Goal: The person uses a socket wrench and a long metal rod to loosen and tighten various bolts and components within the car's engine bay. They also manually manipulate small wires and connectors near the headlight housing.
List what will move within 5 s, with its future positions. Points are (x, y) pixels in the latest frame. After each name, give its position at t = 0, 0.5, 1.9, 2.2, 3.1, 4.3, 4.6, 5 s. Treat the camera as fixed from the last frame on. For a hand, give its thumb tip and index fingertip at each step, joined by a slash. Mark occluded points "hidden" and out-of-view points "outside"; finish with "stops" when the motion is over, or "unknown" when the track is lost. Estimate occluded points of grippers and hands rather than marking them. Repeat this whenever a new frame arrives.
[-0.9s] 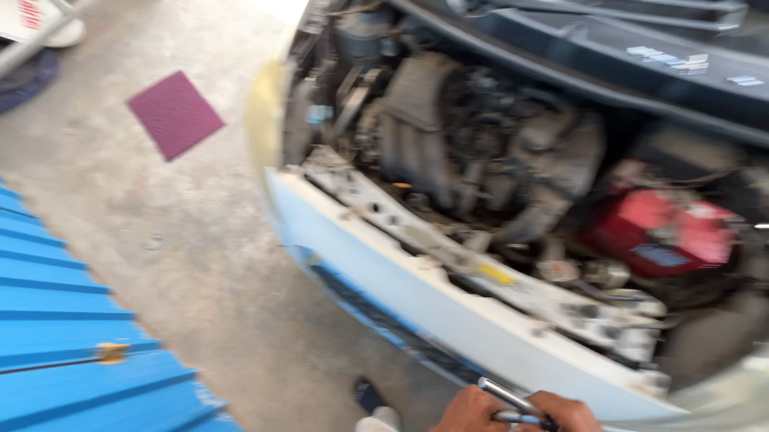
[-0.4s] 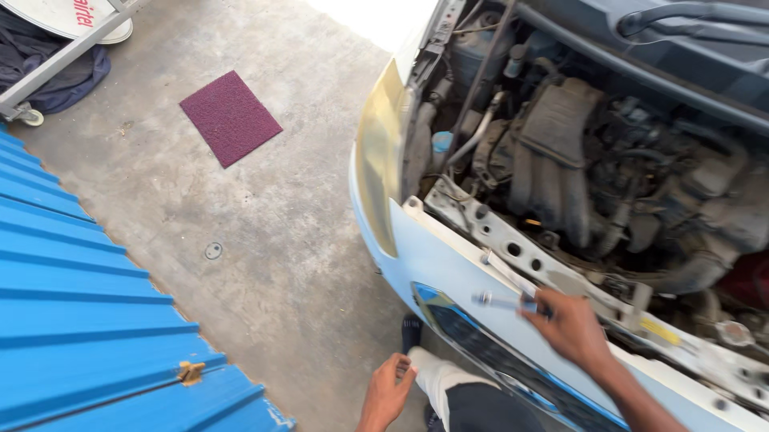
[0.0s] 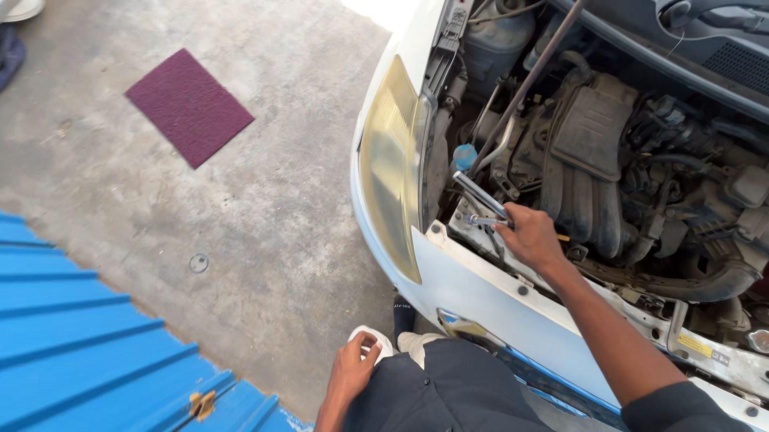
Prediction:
chrome T-handle socket wrench: (495, 209) (496, 229) (528, 282) (517, 277) (503, 269) (508, 276) (522, 300) (539, 270)
left hand: (380, 344)/(375, 341) (484, 265)/(486, 240) (520, 267)/(509, 270) (521, 266)/(510, 270) (516, 266)/(507, 267) (511, 278)/(509, 269) (519, 276)/(513, 261) (510, 259)/(503, 236)
right hand: (494, 227)/(508, 224) (491, 238)/(503, 235) (536, 266)/(574, 262) (505, 269)/(531, 239) (499, 261)/(533, 246) (521, 274)/(504, 259) (517, 296)/(521, 277) (533, 275)/(541, 257)

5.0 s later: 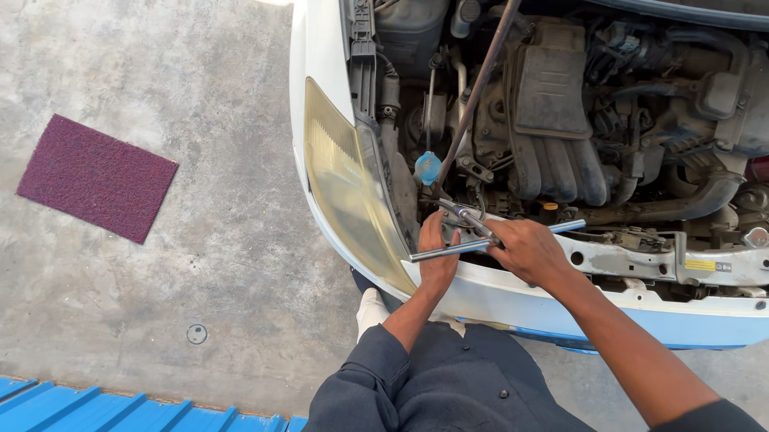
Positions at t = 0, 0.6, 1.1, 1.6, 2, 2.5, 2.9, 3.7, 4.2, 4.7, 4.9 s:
chrome T-handle socket wrench: (490, 241) (459, 222) (465, 218) (475, 234) (484, 237) (472, 228) (471, 251) (444, 215) (480, 240) (569, 309) (569, 323)
left hand: (458, 233)/(442, 212) (466, 219)/(459, 216) (463, 217)/(459, 215) (470, 221)/(459, 222) (474, 219)/(459, 223) (471, 218)/(459, 222) (475, 224)/(460, 228) (461, 211)/(452, 217) (462, 225)/(457, 219) (423, 193)/(425, 169) (417, 194)/(419, 172)
right hand: (486, 250)/(487, 226) (456, 229)/(468, 223) (479, 236)/(474, 227) (464, 246)/(468, 238) (490, 221)/(514, 196) (470, 235)/(492, 202) (487, 259)/(469, 223) (451, 250)/(462, 205) (482, 217)/(488, 220) (564, 292)/(568, 291) (567, 304)/(569, 301)

